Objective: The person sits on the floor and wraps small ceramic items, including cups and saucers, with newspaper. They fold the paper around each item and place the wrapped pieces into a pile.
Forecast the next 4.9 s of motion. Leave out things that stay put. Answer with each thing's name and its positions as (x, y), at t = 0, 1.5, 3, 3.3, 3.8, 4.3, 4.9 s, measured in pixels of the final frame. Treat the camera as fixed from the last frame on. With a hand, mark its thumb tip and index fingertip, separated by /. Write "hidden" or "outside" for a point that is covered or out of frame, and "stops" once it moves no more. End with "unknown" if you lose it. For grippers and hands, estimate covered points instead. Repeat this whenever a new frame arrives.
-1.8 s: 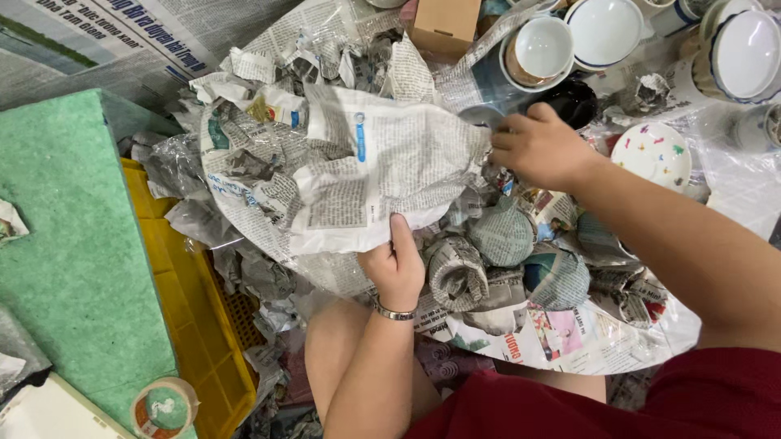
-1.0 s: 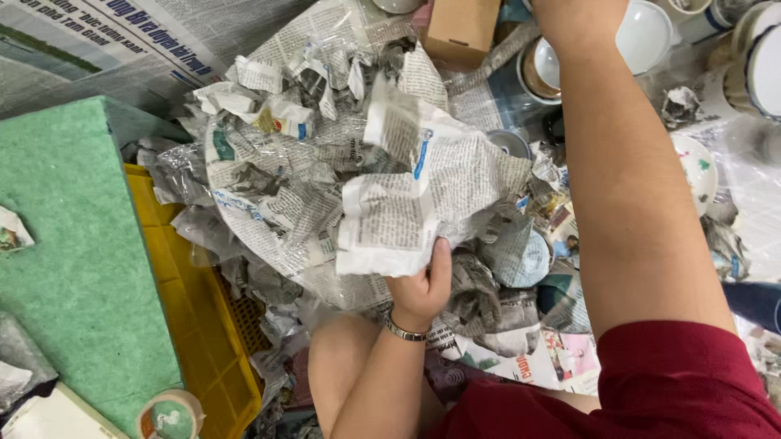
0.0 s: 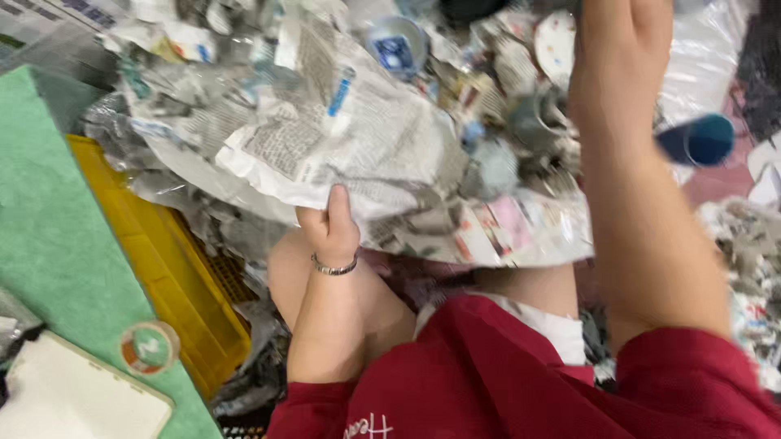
newspaper sheet with blue stripe and green photo: (348, 134) (501, 236) (525, 241) (509, 239) (506, 252) (500, 259) (504, 259)
small blue-green saucer: hidden (543, 247) (512, 261) (513, 262) (504, 266) (502, 262) (508, 270)
left hand: (337, 182)/(342, 175) (497, 256)/(500, 248) (507, 291)/(510, 243) (505, 285)/(510, 245) (503, 284)/(500, 251) (477, 237)/(475, 218) (500, 269)/(500, 266)
right hand: (599, 5)/outside (553, 269)/(544, 253) (541, 258)/(550, 238) (527, 238)/(541, 216) (519, 262)/(515, 247) (512, 285)/(504, 258) (511, 279)/(506, 258)

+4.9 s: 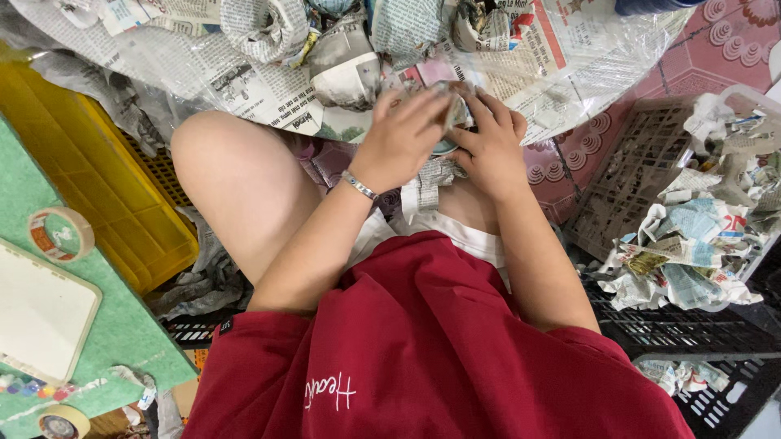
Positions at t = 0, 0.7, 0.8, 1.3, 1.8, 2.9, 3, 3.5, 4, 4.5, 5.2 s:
left hand: (432, 137)/(431, 132) (440, 155)/(443, 134) (437, 158)/(443, 134) (427, 172)/(429, 149) (446, 152)/(420, 113) (443, 137)/(443, 92) (443, 137)/(443, 93) (442, 135)/(444, 92) (409, 133)/(437, 89) (411, 156)/(435, 136) (414, 136)/(425, 109)
right hand: (452, 157)/(445, 129) (490, 164)/(487, 123) (481, 173)/(486, 119) (447, 142)/(449, 117) (446, 118)/(458, 90) (466, 119)/(472, 123) (464, 125)/(472, 112) (447, 154)/(454, 113) (441, 174)/(447, 121) (459, 175)/(445, 134) (446, 155)/(442, 134)

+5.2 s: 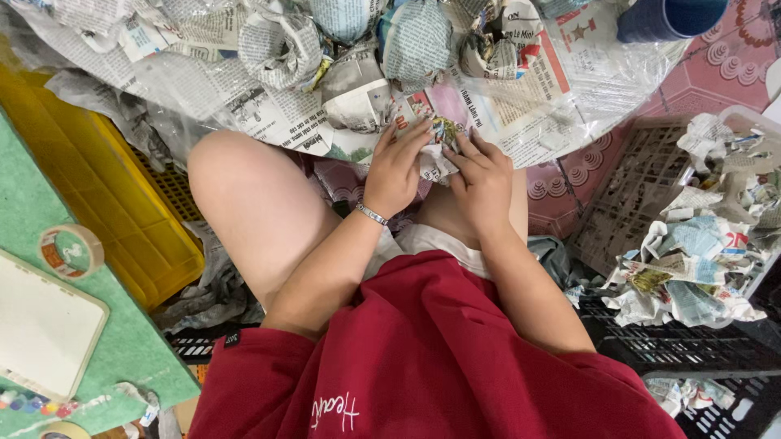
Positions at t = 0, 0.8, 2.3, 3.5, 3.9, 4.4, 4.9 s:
newspaper sheet with blue stripe and green photo: (439, 144) (442, 144) (431, 177) (414, 169) (373, 152) (342, 142) (408, 30)
left hand: (422, 157)/(434, 132) (440, 175)/(425, 158) (416, 159)/(415, 156) (389, 151)/(396, 149) (328, 130)/(341, 136) (270, 107)/(304, 109) (297, 100)/(325, 85)
right hand: (453, 175)/(450, 155) (448, 180)/(448, 142) (437, 190)/(434, 177) (436, 134)/(420, 137) (385, 116)/(377, 128) (339, 133)/(333, 132) outside

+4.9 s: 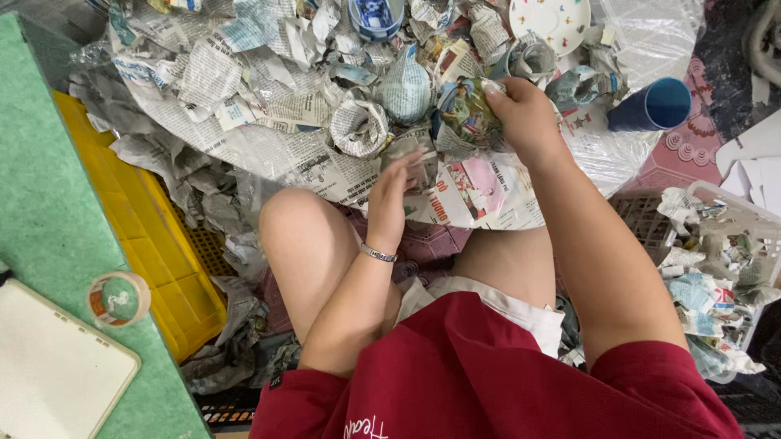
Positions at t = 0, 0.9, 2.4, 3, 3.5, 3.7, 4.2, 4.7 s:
long newspaper-wrapped cup: (540, 133) (558, 153) (544, 127) (534, 110) stops
crumpled pale blue newspaper scrap: (253, 24) (253, 24) (253, 24) (253, 24) (253, 24) (280, 19) (268, 23) (299, 8)
crumpled gray newspaper scrap: (488, 30) (488, 30) (488, 30) (488, 30) (478, 7) outside outside (450, 9)
left hand: (399, 167)/(417, 155) (472, 155)/(445, 107) (471, 197)/(467, 162) (207, 55)/(199, 38) (268, 4)/outside (287, 26)/outside (240, 5)/(235, 16) (272, 5)/outside
right hand: (491, 92)/(492, 94) (541, 154)/(610, 125) (539, 134)/(594, 99) (553, 109)/(593, 62) outside outside outside (347, 12)/outside

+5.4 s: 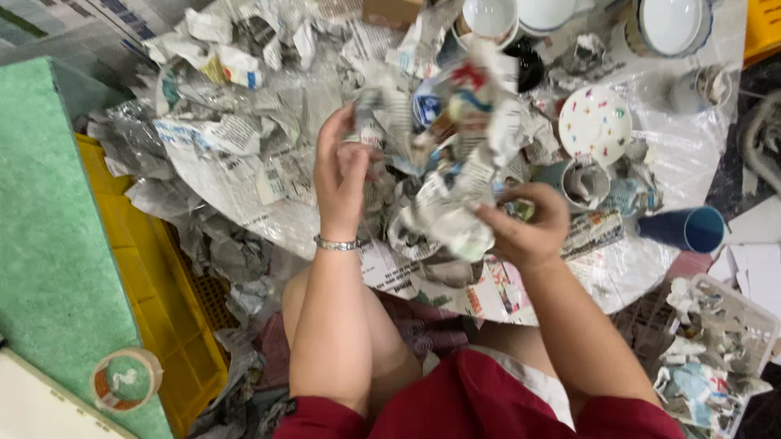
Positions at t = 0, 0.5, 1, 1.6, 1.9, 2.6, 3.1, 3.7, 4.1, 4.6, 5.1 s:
torn newspaper sheet with red lettering and photo of people: (461, 159) (411, 169) (466, 156) (493, 310) (516, 355) (525, 378) (527, 401) (508, 408) (518, 389) (541, 347) (509, 366)
crumpled pale blue newspaper scrap: (376, 122) (374, 132) (371, 142) stops
left hand: (368, 146)/(343, 105) (427, 181)/(373, 94) (412, 166)/(393, 102) (508, 322)/(488, 270) (517, 333)/(515, 312) (497, 347)/(506, 322) (494, 330)/(489, 316) (488, 330)/(478, 318) (487, 331)/(481, 316) (518, 363)/(513, 344) (473, 341)/(467, 301)
right hand: (475, 211)/(484, 209) (455, 250)/(449, 227) (485, 179)/(506, 159) (546, 285)/(533, 277) (567, 327)/(555, 318) (568, 333)/(572, 320) (565, 341)/(562, 329) (660, 416)/(590, 309) (552, 326)/(548, 321) (615, 317)/(624, 309) (553, 310)/(558, 296)

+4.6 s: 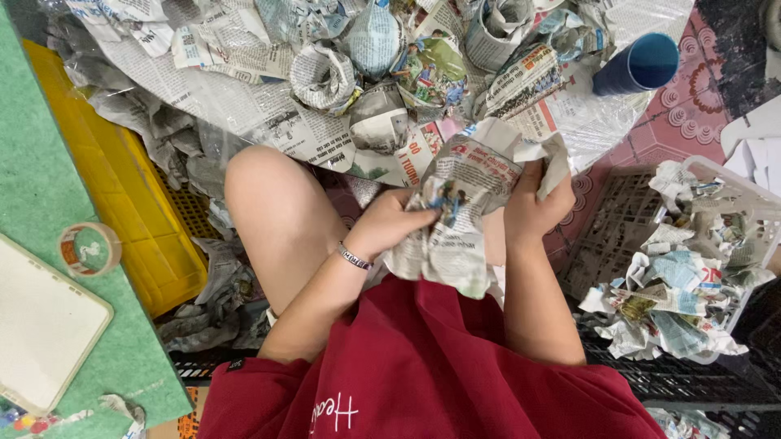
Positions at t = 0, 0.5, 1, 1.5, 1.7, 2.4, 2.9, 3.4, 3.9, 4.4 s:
torn newspaper sheet with red lettering and photo of people: (461, 201) (417, 210) (306, 137) (332, 125) (340, 120) (422, 241) (431, 207) (438, 214) (449, 202) (463, 185)
brown cup with white interior: hidden hidden outside outside outside (456, 197) (463, 190) (445, 194) (461, 181) (457, 200)
left hand: (434, 216)/(437, 205) (379, 185)/(376, 149) (301, 131)/(302, 130) (316, 137)/(312, 122) (325, 143)/(319, 119) (424, 181)/(426, 179) (414, 161)/(420, 155) (428, 178)/(423, 157) (423, 163)/(435, 147) (437, 200)/(454, 182)
right hand: (537, 158)/(545, 149) (461, 147)/(464, 130) outside outside outside (472, 231)/(475, 222) (472, 222)/(466, 211) (454, 227)/(447, 212) (473, 210)/(468, 199) (468, 213)/(470, 197)

